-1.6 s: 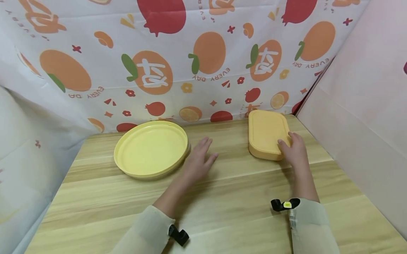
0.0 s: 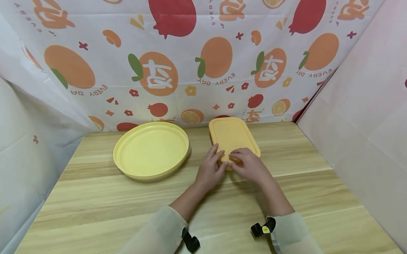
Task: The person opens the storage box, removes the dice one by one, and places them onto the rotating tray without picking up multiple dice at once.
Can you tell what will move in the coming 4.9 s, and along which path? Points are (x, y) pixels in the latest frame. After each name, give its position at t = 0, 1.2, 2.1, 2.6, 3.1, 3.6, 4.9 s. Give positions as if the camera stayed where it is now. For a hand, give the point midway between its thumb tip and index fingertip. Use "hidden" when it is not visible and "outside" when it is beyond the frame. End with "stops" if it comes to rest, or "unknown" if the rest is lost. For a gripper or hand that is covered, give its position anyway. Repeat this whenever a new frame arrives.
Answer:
orange box lid: (234, 138) (234, 128) (269, 136) (269, 141) stops
left hand: (215, 158) (214, 159) (217, 164) (217, 164) (217, 165) (217, 165) (188, 161)
right hand: (218, 161) (228, 147) (282, 144) (282, 155) (283, 156) (261, 141) (212, 144)

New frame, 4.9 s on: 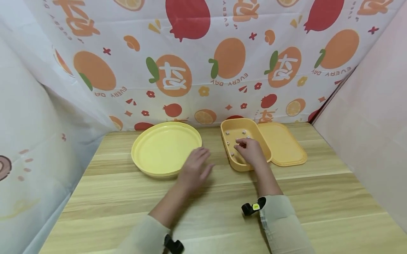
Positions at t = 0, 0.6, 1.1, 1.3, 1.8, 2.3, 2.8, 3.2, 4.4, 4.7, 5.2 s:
tiny white die: (233, 155) hidden hidden hidden hidden (233, 146) (221, 136) (184, 150) (178, 168) stops
left hand: (201, 159) (137, 161) (132, 162) (135, 163) stops
right hand: (225, 144) (222, 151) (222, 154) (221, 154) (222, 155) (222, 147) (208, 138) (173, 151) (174, 151) (201, 134) (229, 142)

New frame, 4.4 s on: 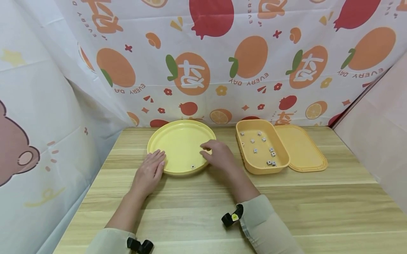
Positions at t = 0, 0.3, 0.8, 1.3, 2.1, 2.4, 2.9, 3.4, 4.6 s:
white die: (256, 150) (256, 150) (256, 150) (255, 150) (251, 150) (246, 139) (209, 149) (192, 164) (192, 164)
right hand: (190, 150) (217, 134) (245, 143) (243, 151) (241, 150) (235, 139) (196, 150) (188, 158) (260, 161)

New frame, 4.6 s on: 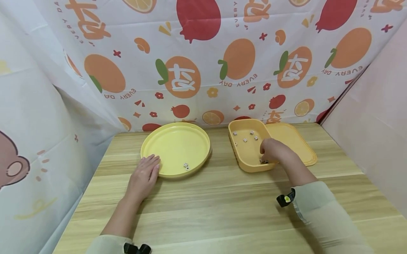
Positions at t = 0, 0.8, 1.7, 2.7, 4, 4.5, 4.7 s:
white die: (262, 159) (254, 149) (205, 147) (193, 167) stops
right hand: (252, 160) (245, 153) (193, 148) (186, 160) (252, 160) (250, 160) (244, 155)

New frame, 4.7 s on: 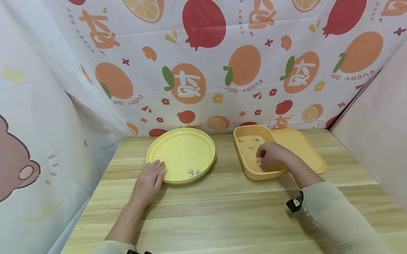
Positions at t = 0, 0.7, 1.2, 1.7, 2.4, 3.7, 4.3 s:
white die: hidden (207, 160) (200, 166) (207, 161) stops
white die: (260, 164) (260, 164) (260, 164) (261, 165) (262, 165) (221, 150) (193, 153)
right hand: (250, 161) (196, 160) (189, 160) (219, 159) (252, 168) (209, 151) (181, 155)

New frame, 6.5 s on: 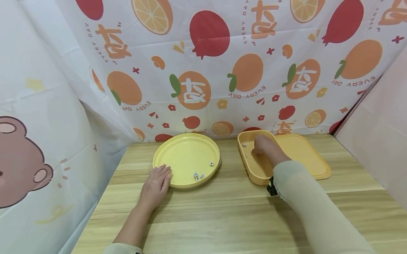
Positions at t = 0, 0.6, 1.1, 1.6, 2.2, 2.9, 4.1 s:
white die: hidden (252, 145) (236, 136) (205, 151) (199, 156) (213, 163) (213, 163)
right hand: (244, 152) (241, 148) (224, 137) (193, 151) (189, 156) (219, 157) (253, 175)

